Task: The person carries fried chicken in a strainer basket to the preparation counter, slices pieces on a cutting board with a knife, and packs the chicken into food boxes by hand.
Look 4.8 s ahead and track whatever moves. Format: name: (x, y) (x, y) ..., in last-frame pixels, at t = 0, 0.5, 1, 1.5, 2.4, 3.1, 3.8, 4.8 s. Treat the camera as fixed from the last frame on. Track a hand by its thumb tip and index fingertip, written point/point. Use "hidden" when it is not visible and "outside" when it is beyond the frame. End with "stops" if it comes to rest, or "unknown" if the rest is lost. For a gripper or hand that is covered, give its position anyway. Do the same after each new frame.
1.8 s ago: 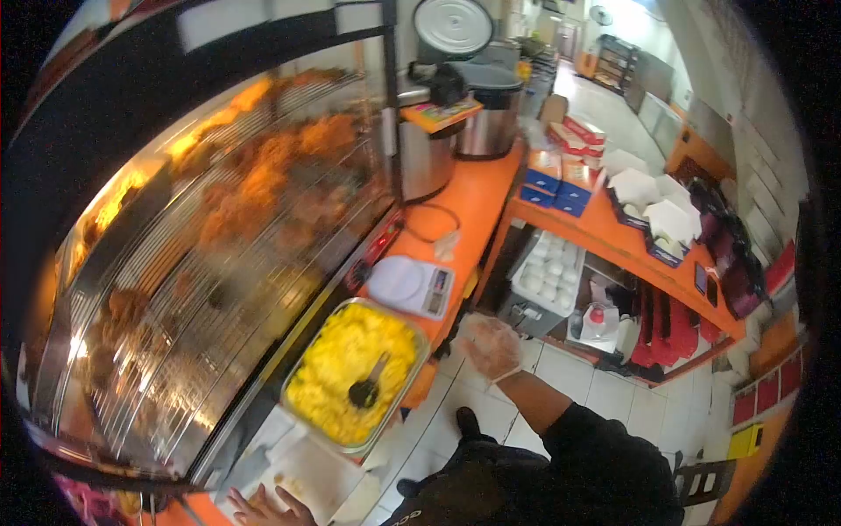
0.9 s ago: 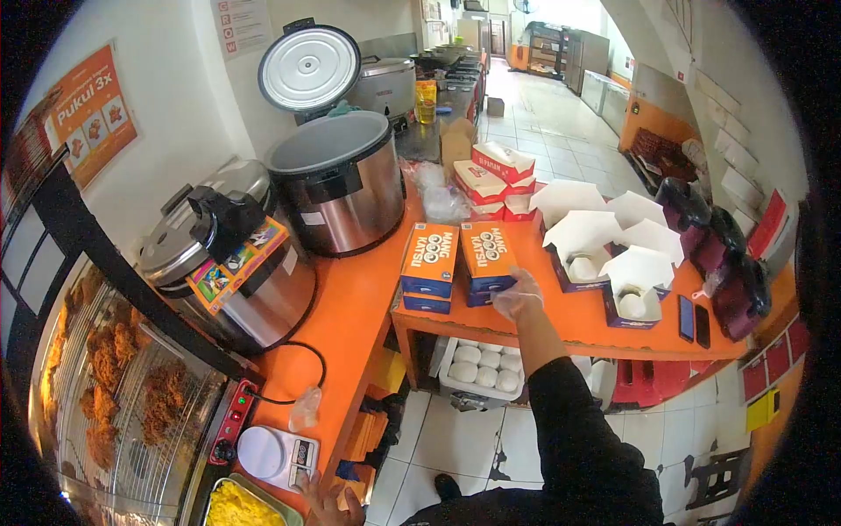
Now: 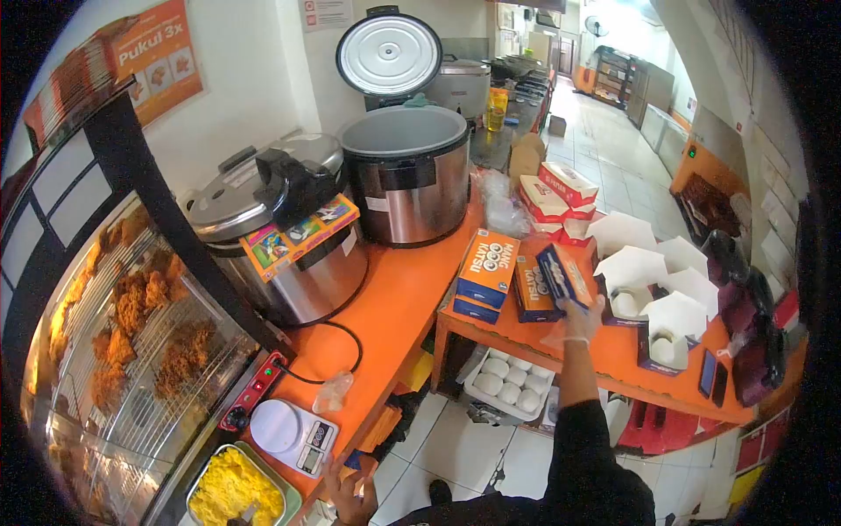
orange and blue katsu box: (562, 276) outside hidden hidden hidden hidden hidden hidden
left hand: (372, 479)/(356, 463) (377, 495)/(389, 445) outside unknown
right hand: (566, 301)/(592, 292) (427, 516)/(446, 451) outside unknown

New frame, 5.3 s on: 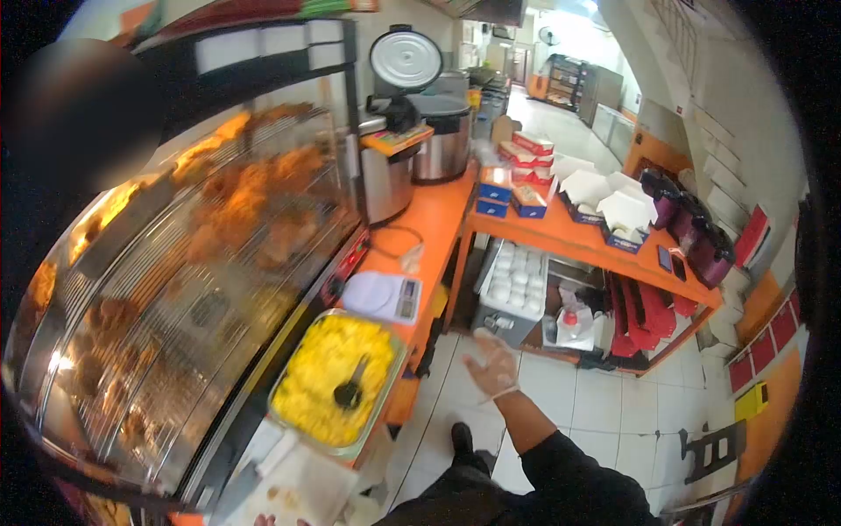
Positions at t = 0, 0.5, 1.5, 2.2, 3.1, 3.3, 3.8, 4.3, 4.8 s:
orange and blue katsu box: (495, 181) (495, 181) (520, 195) outside outside outside outside stops
fried chicken cutlet: hidden hidden hidden hidden hidden (108, 520) hidden outside outside
knife with white handle: (252, 479) (252, 479) (252, 479) (252, 479) (252, 479) (252, 479) (252, 479) (252, 479) (244, 494)

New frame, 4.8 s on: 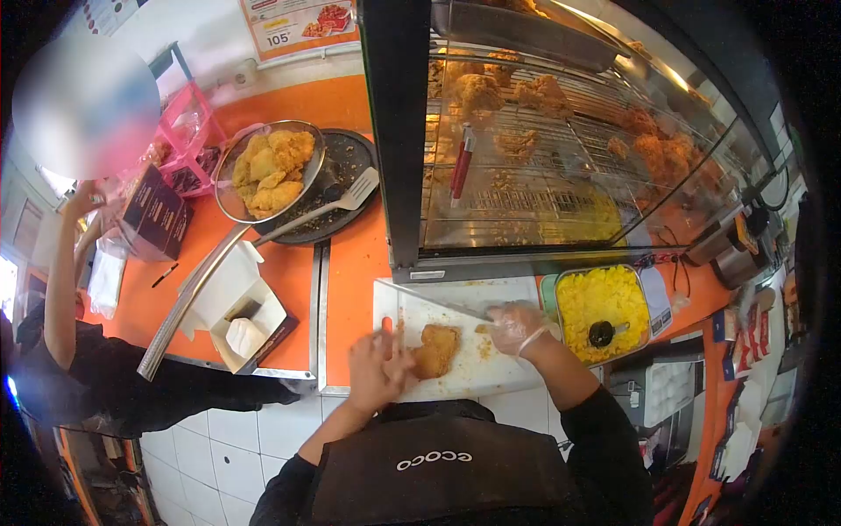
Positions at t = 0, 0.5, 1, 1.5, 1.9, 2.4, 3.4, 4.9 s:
fried chicken cutlet: (434, 351) (434, 351) (434, 351) (434, 351) (434, 351) (434, 351) (434, 351) (417, 339)
knife with white handle: (449, 305) (438, 333) (439, 335) (426, 337) (424, 350) (422, 363) (411, 371) (386, 326)
left hand: (405, 362)/(395, 332) (384, 334)/(389, 292) (368, 331)/(389, 309) (356, 336)/(379, 317) (361, 350)/(379, 332) (358, 365)/(374, 341) (351, 376)/(365, 351) (227, 430)/(219, 417)
right hand: (489, 327)/(492, 317) (470, 350)/(477, 353) (468, 353)/(477, 354) (459, 357)/(464, 355) (464, 371)/(465, 369) (462, 377)/(463, 377) (452, 385)/(455, 383) (419, 347)/(422, 321)

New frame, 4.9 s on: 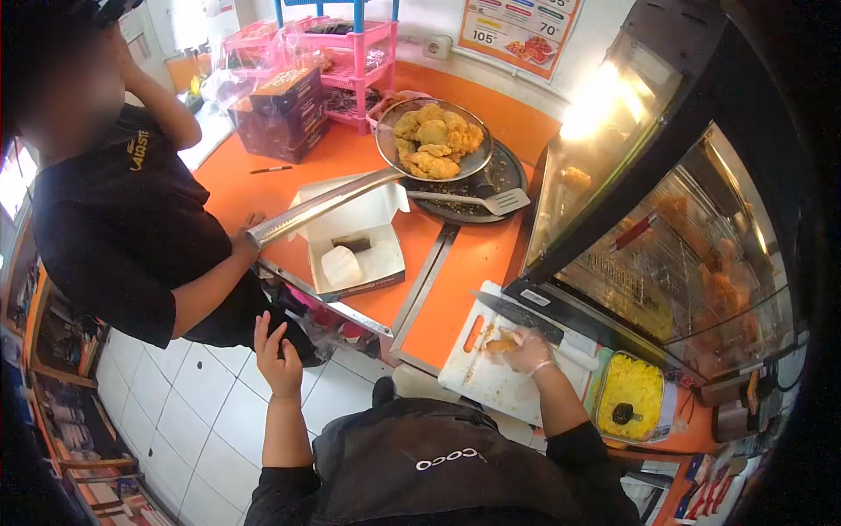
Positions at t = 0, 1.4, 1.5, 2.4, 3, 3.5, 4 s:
fried chicken cutlet: (501, 346) (492, 305) (445, 283) (377, 257) stops
right hand: (501, 353)/(510, 334) (483, 311)/(501, 271) (443, 292)/(466, 244) (413, 234)/(415, 233) (488, 337)/(498, 327) (448, 302)/(445, 290) (427, 299)/(426, 298)

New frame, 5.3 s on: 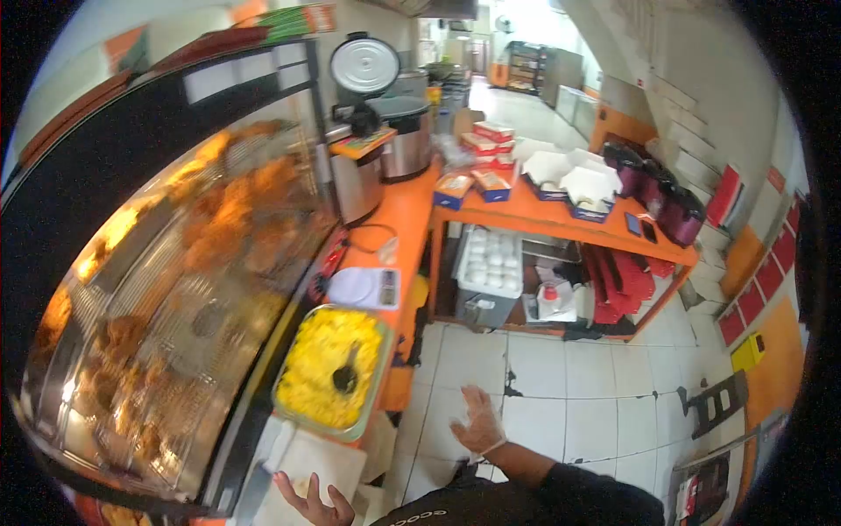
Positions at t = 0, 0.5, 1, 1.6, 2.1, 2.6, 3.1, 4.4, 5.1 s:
orange and blue katsu box: (453, 191) (453, 191) (455, 186) (521, 249) (507, 326) (395, 525) outside outside outside
fried chicken cutlet: hidden hidden hidden hidden hidden hidden hidden (132, 524) outside
left hand: (329, 486)/(312, 474) (481, 286)/(459, 288) (444, 193)/(444, 199) (516, 263)/(513, 265) (502, 339)/(486, 333) outside outside outside outside
right hand: (453, 424)/(463, 391) (589, 371)/(606, 351) (579, 284)/(590, 273) (531, 250)/(538, 249) (523, 320)/(504, 292) (416, 508)/(367, 500) outside outside outside

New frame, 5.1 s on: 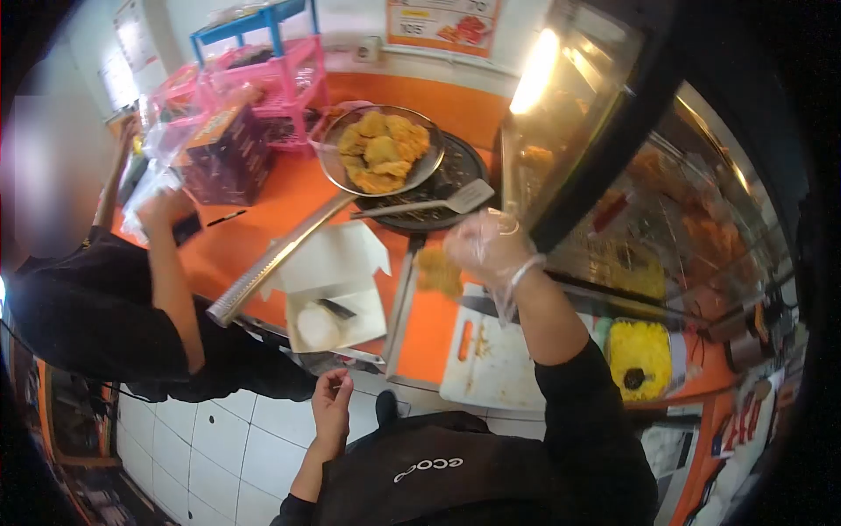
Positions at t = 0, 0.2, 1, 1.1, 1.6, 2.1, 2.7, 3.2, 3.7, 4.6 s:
fried chicken cutlet: (439, 270) (483, 362) stops
knife with white handle: (489, 305) (489, 305) (502, 342) (502, 342) (494, 341) (490, 348) (486, 360) (486, 359) (494, 357) (490, 370)
left hand: (350, 379)/(346, 372) (412, 383)/(401, 371) (457, 322)/(481, 294) (457, 323)/(481, 296) (453, 321)/(474, 297) (443, 333)/(467, 308) (434, 348)/(458, 320) (446, 347)/(467, 320) (439, 350)/(470, 320) (434, 372)/(461, 335)
right hand: (453, 243)/(462, 246) (500, 336)/(504, 329) (534, 365)/(542, 365) (531, 366)/(541, 371) (519, 361)/(533, 368) (519, 370)/(532, 376) (522, 375)/(535, 380) (522, 378)/(537, 384) (525, 383)/(540, 386) (524, 389)/(537, 394)

